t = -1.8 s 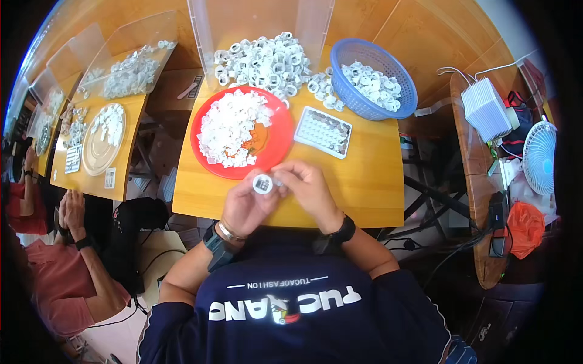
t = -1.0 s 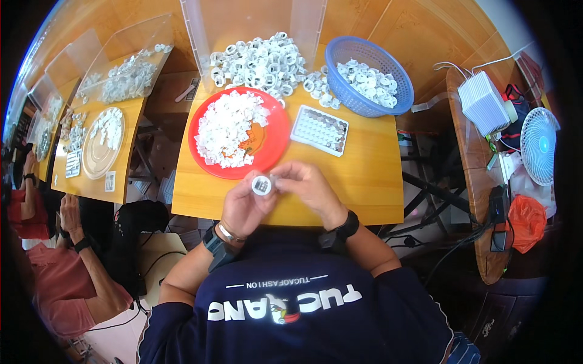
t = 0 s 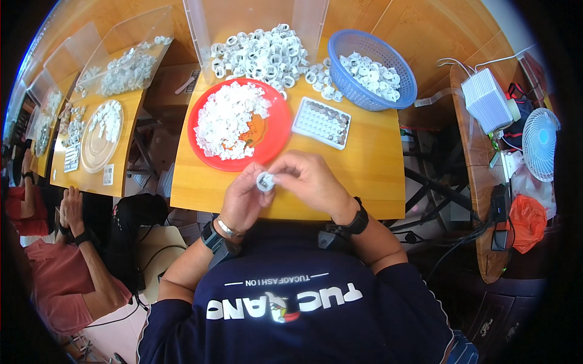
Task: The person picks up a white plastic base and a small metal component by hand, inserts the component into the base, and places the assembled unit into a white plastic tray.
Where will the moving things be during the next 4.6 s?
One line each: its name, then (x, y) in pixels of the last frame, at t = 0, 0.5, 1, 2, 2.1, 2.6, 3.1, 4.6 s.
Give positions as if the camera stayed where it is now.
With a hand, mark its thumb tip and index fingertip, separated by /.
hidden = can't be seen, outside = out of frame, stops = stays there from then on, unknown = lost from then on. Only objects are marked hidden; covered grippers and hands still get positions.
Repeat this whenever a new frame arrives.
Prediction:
round white plastic base: (265, 182) (266, 185) (267, 187) (269, 178) (269, 177) (271, 170) (275, 171) (271, 172)
left hand: (255, 170)/(262, 177) (255, 170)/(264, 177) (260, 172)/(265, 178) (258, 164)/(266, 167) (256, 164)/(265, 166) (268, 171)/(270, 165) (271, 175)/(273, 166) (269, 179)/(270, 169)

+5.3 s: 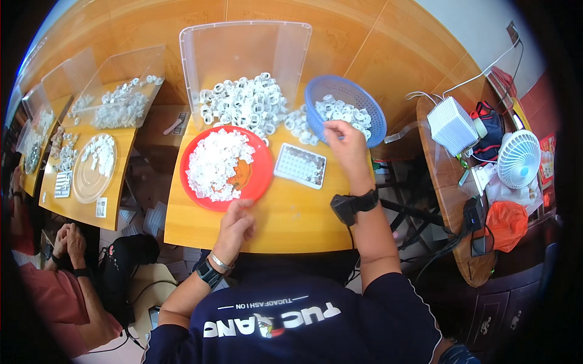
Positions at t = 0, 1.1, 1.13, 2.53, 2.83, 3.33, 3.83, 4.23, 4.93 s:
round white plastic base: hidden (259, 181) (257, 187) (259, 217) (253, 217) (250, 218) (252, 218) (256, 217) (258, 216)
small metal button cell: hidden hidden hidden hidden hidden hidden (281, 194) (264, 212) (265, 220)
left hand: (249, 218)/(251, 204) (241, 192)/(251, 188) (240, 191)/(251, 188) (249, 212)/(259, 209) (243, 211)/(252, 213) (239, 210)/(248, 212) (241, 212)/(251, 214) (244, 209)/(255, 214) (247, 209)/(256, 212)
right hand: (328, 132)/(326, 123) (264, 169)/(263, 168) (262, 175)/(261, 175) (259, 222)/(256, 210) (284, 201)/(282, 195) (318, 172)/(318, 170) (285, 193)/(282, 191) (267, 211)/(266, 210) (268, 218)/(267, 217)

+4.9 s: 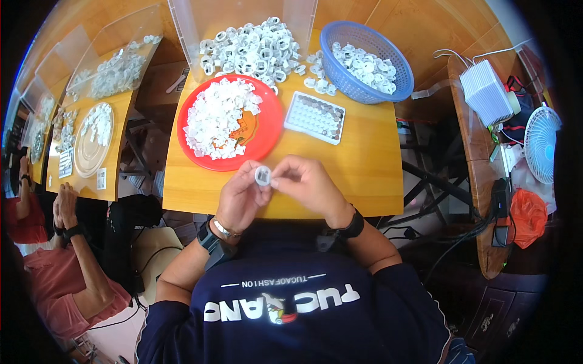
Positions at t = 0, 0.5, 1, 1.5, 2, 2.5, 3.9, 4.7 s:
left hand: (250, 168)/(261, 171) (249, 168)/(260, 169) (250, 168)/(261, 170) (254, 169)/(262, 172) (259, 170)/(265, 173) (262, 172)/(266, 176) (250, 176)/(259, 180) (250, 173)/(260, 179)
right hand: (274, 179)/(274, 178) (273, 178)/(271, 174) (277, 183)/(273, 175) (275, 184)/(277, 179) (276, 179)/(285, 180) (274, 176)/(280, 176) (325, 131)/(324, 133) (322, 132)/(322, 132)

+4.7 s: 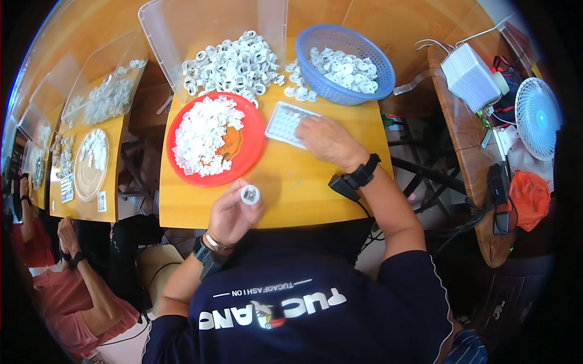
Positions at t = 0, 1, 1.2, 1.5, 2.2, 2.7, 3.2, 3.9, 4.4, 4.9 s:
round white plastic base: (250, 195) (256, 182) (259, 183) (258, 183) (259, 189) (259, 191) (263, 191) (257, 191) stops
left hand: (236, 186)/(247, 192) (244, 179)/(252, 181) (245, 178)/(254, 181) (248, 178)/(254, 181) (249, 183)/(255, 186) (251, 185)/(256, 187) (255, 183)/(260, 187) (248, 184)/(254, 188) (250, 185)/(260, 191) (249, 183)/(255, 191)
right hand: (306, 139)/(306, 139) (269, 181)/(270, 178) (270, 181)/(271, 179) (268, 184)/(271, 183) (261, 189)/(265, 186) (262, 188)/(265, 191) (267, 185)/(269, 191) (261, 189)/(264, 192) (262, 190)/(264, 187) (260, 187)/(260, 187)

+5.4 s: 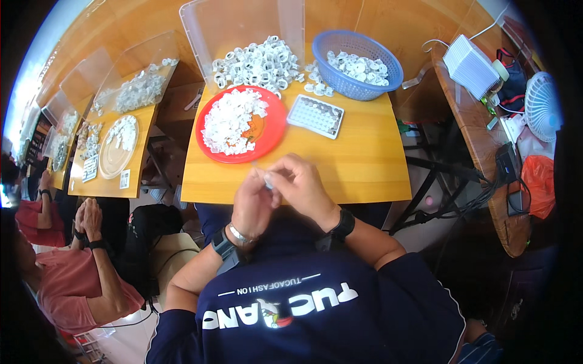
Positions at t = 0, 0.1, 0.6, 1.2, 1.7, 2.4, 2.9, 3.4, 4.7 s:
round white plastic base: (269, 181) (268, 184) (269, 185) (278, 187) (291, 182) (271, 141) (212, 136) (247, 153) (262, 136)
left hand: (261, 174)/(267, 178) (260, 176)/(267, 180) (259, 175)/(269, 180) (271, 179)/(279, 182) (287, 170)/(295, 172) (260, 135)/(266, 139) (202, 134)/(208, 135) (234, 148)/(242, 151) (253, 132)/(261, 134)
right hand: (269, 175)/(273, 178) (268, 177)/(271, 179) (272, 174)/(275, 176) (282, 178)/(285, 180) (297, 168)/(299, 169) (280, 138)/(282, 132) (255, 151)/(259, 146) (249, 149)/(252, 145) (281, 137)/(274, 137)

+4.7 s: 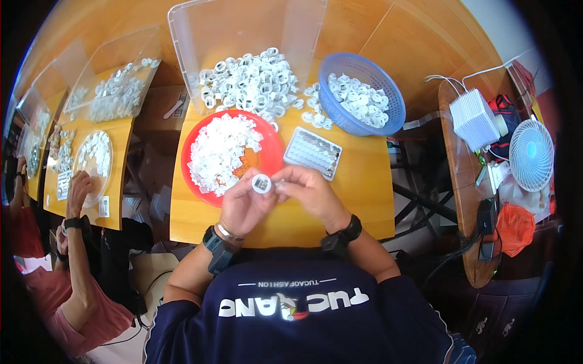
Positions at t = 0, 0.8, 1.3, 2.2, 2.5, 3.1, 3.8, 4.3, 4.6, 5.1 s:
round white plastic base: (261, 184) (272, 196) (279, 195) (283, 196) (283, 195) (281, 192) (291, 193) stops
small white plastic cover: (278, 183) (292, 181) (290, 188) (286, 194) (284, 194) hidden hidden hidden hidden hidden
left hand: (251, 179)/(260, 180) (261, 187)/(270, 191) (268, 187)/(276, 189) (274, 186)/(282, 190) (275, 187)/(280, 188) (272, 184)/(276, 185) (282, 184)/(291, 184) (286, 190)/(292, 187) stops
right hand: (280, 184)/(272, 181) (294, 185)/(286, 179) (296, 188)/(295, 186) (289, 194)/(289, 194) (288, 196)/(290, 195) (288, 201)/(291, 188) (296, 194)/(300, 194) stops

